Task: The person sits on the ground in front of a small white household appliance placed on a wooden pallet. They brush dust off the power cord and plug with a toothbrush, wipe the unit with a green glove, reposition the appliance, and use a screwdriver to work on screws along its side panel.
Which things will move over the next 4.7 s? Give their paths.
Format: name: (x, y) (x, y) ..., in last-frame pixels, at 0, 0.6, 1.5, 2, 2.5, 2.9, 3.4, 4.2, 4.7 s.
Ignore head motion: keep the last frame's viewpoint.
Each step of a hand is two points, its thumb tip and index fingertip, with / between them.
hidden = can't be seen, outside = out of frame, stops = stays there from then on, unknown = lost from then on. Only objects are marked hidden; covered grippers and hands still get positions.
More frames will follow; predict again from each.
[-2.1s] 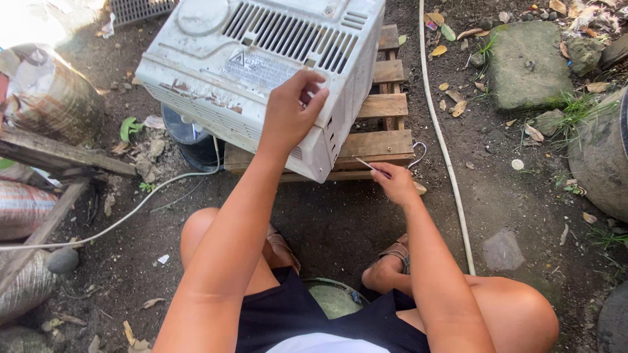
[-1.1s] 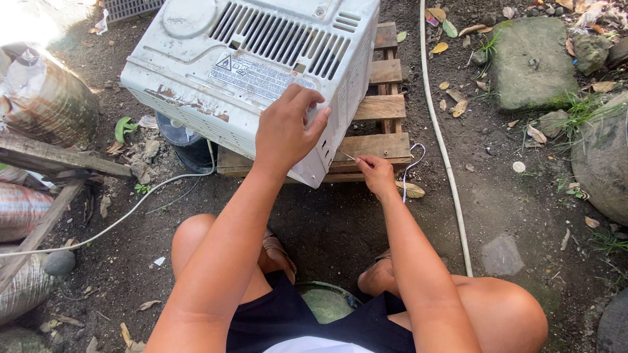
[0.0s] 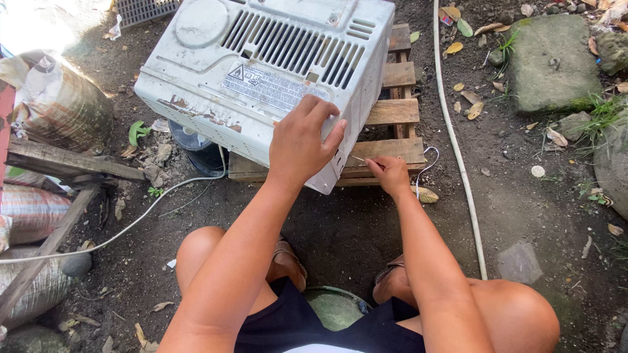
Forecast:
white microwave oven: (270, 81) (271, 81) (267, 92) (266, 94) (265, 91) stops
right hand: (364, 157)/(368, 158) (360, 158)/(365, 171) (377, 153)/(373, 166) (371, 156)/(377, 160) (374, 157)/(375, 163) (378, 157)/(374, 167) (375, 157)/(379, 160) stops

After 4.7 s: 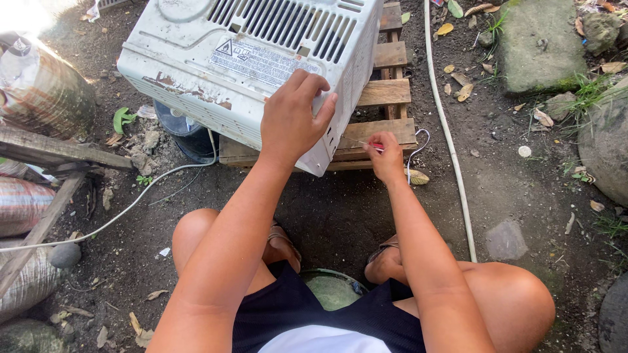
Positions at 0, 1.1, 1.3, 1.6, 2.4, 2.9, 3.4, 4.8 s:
left hand: (334, 96)/(323, 92) (333, 96)/(322, 92) (332, 96)/(322, 92) (333, 97)/(323, 94) (336, 102)/(325, 98) (333, 103)/(323, 100) (331, 108)/(323, 105) (330, 101)/(321, 98)

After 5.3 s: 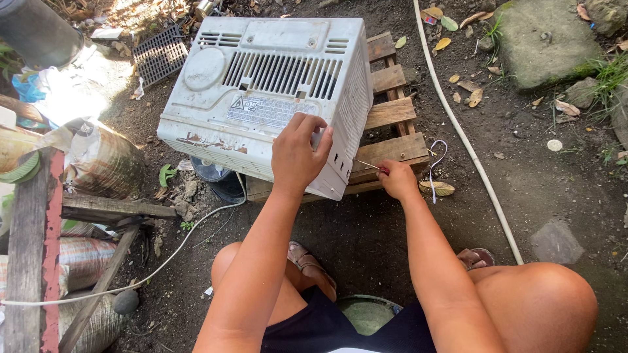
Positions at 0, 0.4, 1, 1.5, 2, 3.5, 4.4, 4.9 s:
white microwave oven: (270, 103) (268, 104) (265, 106) (265, 106) (267, 106) (267, 108) (261, 112) (261, 112)
small red-handled screwdriver: (377, 168) (380, 168) (414, 168) (415, 171) (394, 165) (396, 115) hidden hidden
left hand: (330, 129)/(322, 129) (331, 130)/(322, 129) (331, 130)/(323, 129) (332, 130)/(323, 128) (332, 131)/(323, 129) (332, 130)/(323, 130) (337, 161)/(335, 158) (361, 193)/(361, 188)
right hand: (375, 172)/(375, 161) (377, 172)/(378, 163) (407, 172)/(412, 166) (412, 174)/(414, 175) (388, 162)/(396, 153) (395, 116)/(393, 111) (415, 136)/(425, 135) (405, 146)/(410, 143)

